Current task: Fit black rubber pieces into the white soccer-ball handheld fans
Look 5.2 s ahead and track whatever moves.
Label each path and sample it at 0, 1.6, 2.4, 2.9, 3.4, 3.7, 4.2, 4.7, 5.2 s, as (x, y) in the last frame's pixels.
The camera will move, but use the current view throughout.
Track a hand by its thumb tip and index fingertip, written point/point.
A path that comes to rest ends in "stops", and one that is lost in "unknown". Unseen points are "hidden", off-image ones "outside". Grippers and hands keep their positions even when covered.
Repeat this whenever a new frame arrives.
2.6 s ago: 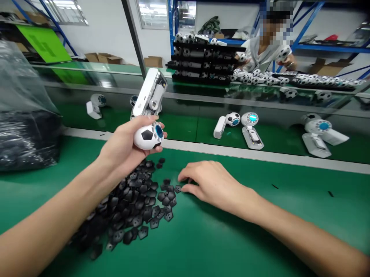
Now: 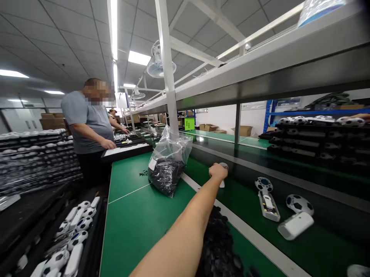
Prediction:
white soccer-ball handheld fan: (223, 172) (308, 274) outside outside outside outside outside (289, 242) (295, 240)
left hand: (226, 168)/(219, 166) (345, 243)/(313, 232) (350, 260)/(329, 248) outside outside outside outside (335, 247)/(301, 216) (347, 261)/(312, 226)

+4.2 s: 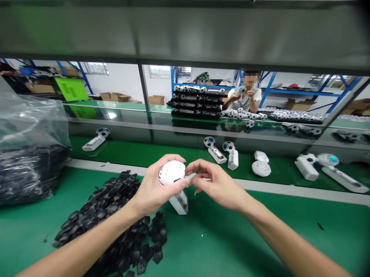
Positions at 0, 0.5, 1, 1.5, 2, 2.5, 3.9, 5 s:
white soccer-ball handheld fan: (175, 182) (162, 169) (166, 166) (158, 163) (178, 203) (185, 209) (154, 167) (161, 174)
left hand: (191, 178)/(183, 167) (178, 157)/(168, 151) (182, 161)/(173, 153) (172, 151)/(163, 149) (178, 164)/(175, 165) (180, 164)/(177, 170) (169, 146)/(163, 150) (171, 152)/(173, 167)
right hand: (191, 181)/(185, 174) (174, 216)/(172, 218) (167, 217)/(164, 216) (169, 203)/(165, 205) (177, 177)/(183, 179) (174, 184)/(183, 189) (173, 210)/(177, 211) (172, 237)/(161, 246)

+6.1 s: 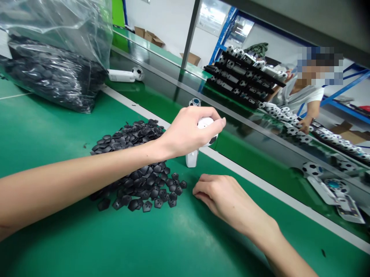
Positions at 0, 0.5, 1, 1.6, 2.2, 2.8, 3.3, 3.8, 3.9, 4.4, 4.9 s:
white soccer-ball handheld fan: (202, 137) (201, 137) (202, 138) (212, 150) (212, 161) (214, 172) (220, 156) (229, 135) (199, 111) (197, 128) (201, 132)
black pentagon rubber piece: (200, 183) (205, 178) (222, 184) (233, 159) hidden hidden hidden hidden hidden hidden hidden
left hand: (226, 123)/(218, 135) (226, 123)/(218, 134) (229, 124)/(218, 133) (234, 141)/(221, 149) (229, 168)/(226, 165) (233, 188)/(231, 186) unknown
right hand: (202, 191)/(202, 202) (222, 181)/(213, 189) (241, 210)/(224, 201) (229, 167)/(235, 156) (226, 183)/(243, 172) (218, 207)/(247, 182) (214, 217)/(232, 194) (223, 173)/(228, 169) (196, 180)/(195, 176) (189, 183)/(183, 184) (188, 186)/(183, 190)

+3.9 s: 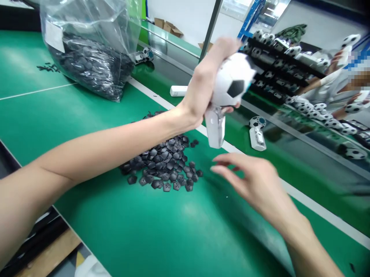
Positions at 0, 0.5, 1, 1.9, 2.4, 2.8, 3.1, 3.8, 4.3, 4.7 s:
white soccer-ball handheld fan: (225, 96) (217, 118) (220, 122) (210, 118) (224, 117) (252, 112) (256, 116) (259, 110) (259, 110) (254, 106)
left hand: (242, 31)/(247, 83) (232, 82)/(222, 107) (238, 90)/(223, 114) (233, 86)/(205, 125) (242, 111)/(227, 121) (251, 132)/(253, 114) (254, 139)/(255, 121) (249, 125)/(256, 128) (262, 144)/(259, 128) (257, 132)/(251, 123)
right hand: (213, 168)/(212, 164) (204, 171)/(198, 171) (203, 174)/(198, 177) (206, 173)/(200, 180) (211, 159)/(208, 158) (271, 133)/(264, 128) (272, 135)/(261, 129) (265, 141)/(264, 135) (263, 145)/(271, 141) (281, 137)/(272, 131)

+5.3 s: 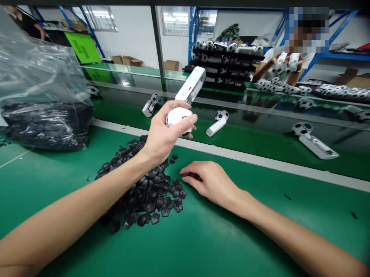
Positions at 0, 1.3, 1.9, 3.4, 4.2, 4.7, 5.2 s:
white soccer-ball handheld fan: (185, 105) (186, 102) (208, 118) (163, 95) (168, 113) (153, 98) (176, 112)
left hand: (199, 119)/(189, 110) (179, 103)/(180, 100) (180, 119)/(189, 115) (150, 82)/(166, 96) (171, 109)/(177, 109) (147, 105)/(175, 97) (182, 107)/(182, 110)
right hand: (185, 178)/(179, 177) (194, 127)/(203, 133) (185, 138)/(192, 149) (188, 198)/(193, 199) unknown

